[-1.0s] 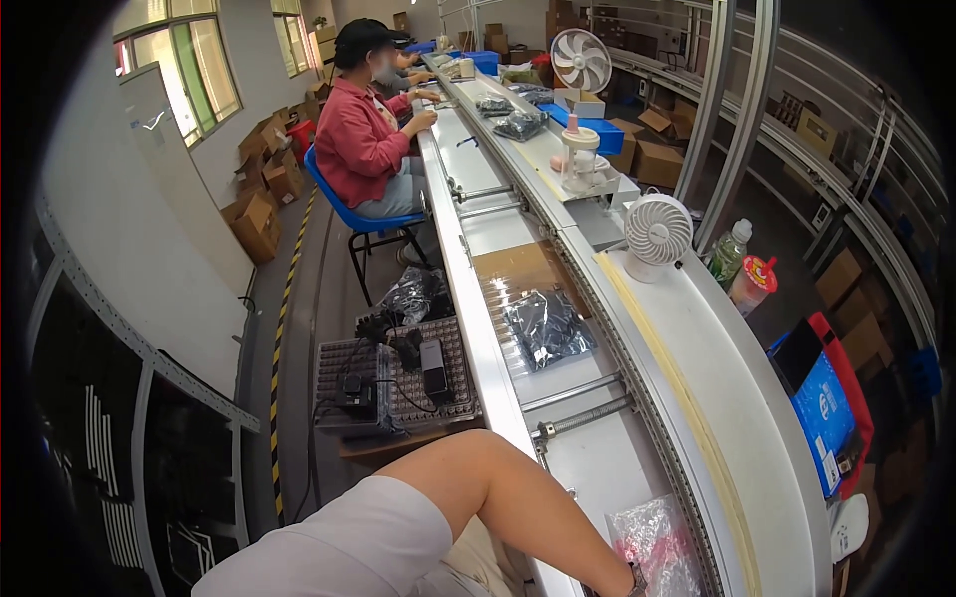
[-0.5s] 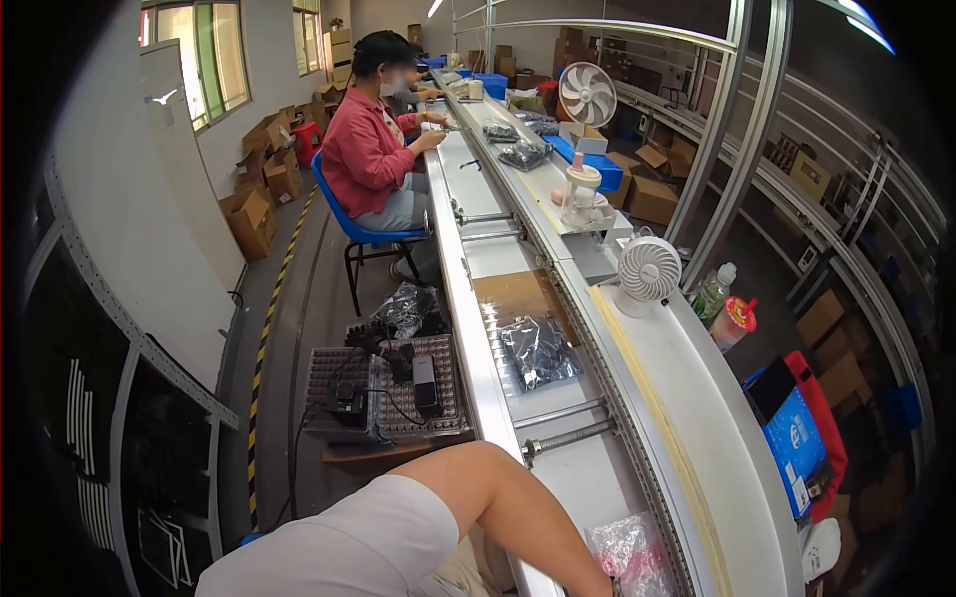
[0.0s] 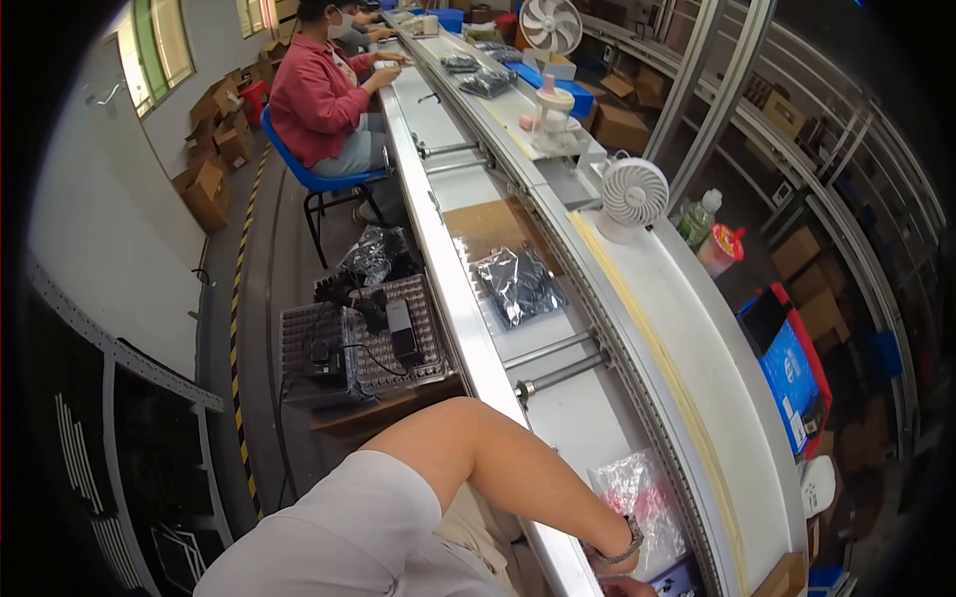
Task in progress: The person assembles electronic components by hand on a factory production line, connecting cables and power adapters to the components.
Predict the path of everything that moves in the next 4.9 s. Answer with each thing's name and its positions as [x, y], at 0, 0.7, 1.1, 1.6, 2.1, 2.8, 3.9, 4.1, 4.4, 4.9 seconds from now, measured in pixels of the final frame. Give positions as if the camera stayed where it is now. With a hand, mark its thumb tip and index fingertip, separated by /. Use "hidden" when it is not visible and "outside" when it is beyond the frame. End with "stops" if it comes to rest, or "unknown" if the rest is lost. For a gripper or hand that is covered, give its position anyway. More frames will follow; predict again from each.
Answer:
right hand: outside/[602, 588] outside outside/[605, 592] outside outside/[603, 595] [659, 585]/[637, 566] [685, 413]/[679, 405] outside outside [541, 586]/[537, 592]

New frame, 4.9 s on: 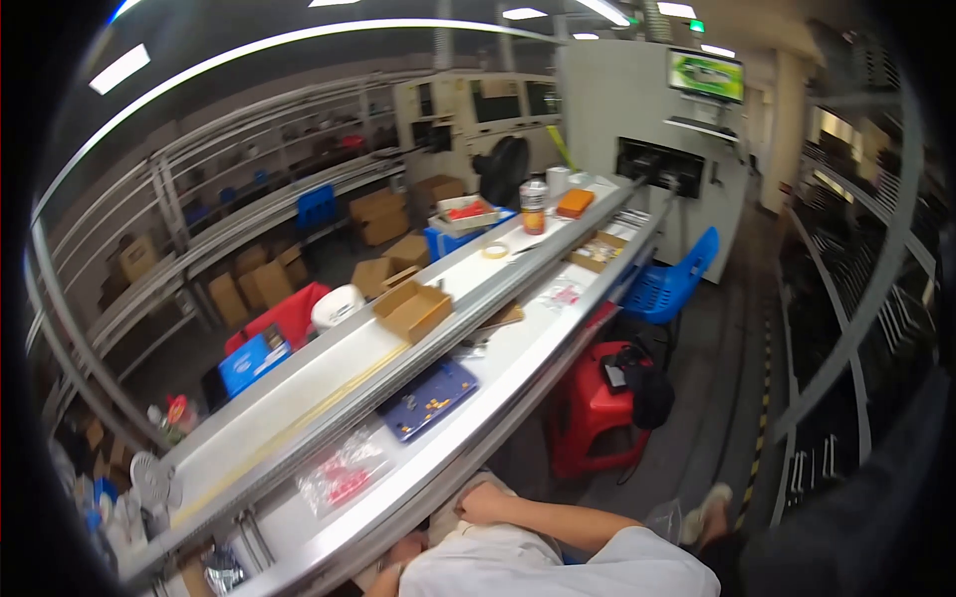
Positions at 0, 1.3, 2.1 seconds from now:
left hand: [417, 547]/[419, 552] [438, 519]/[429, 504] [429, 551]/[432, 550]
right hand: [457, 514]/[470, 512] [432, 484]/[414, 484] [433, 553]/[433, 548]

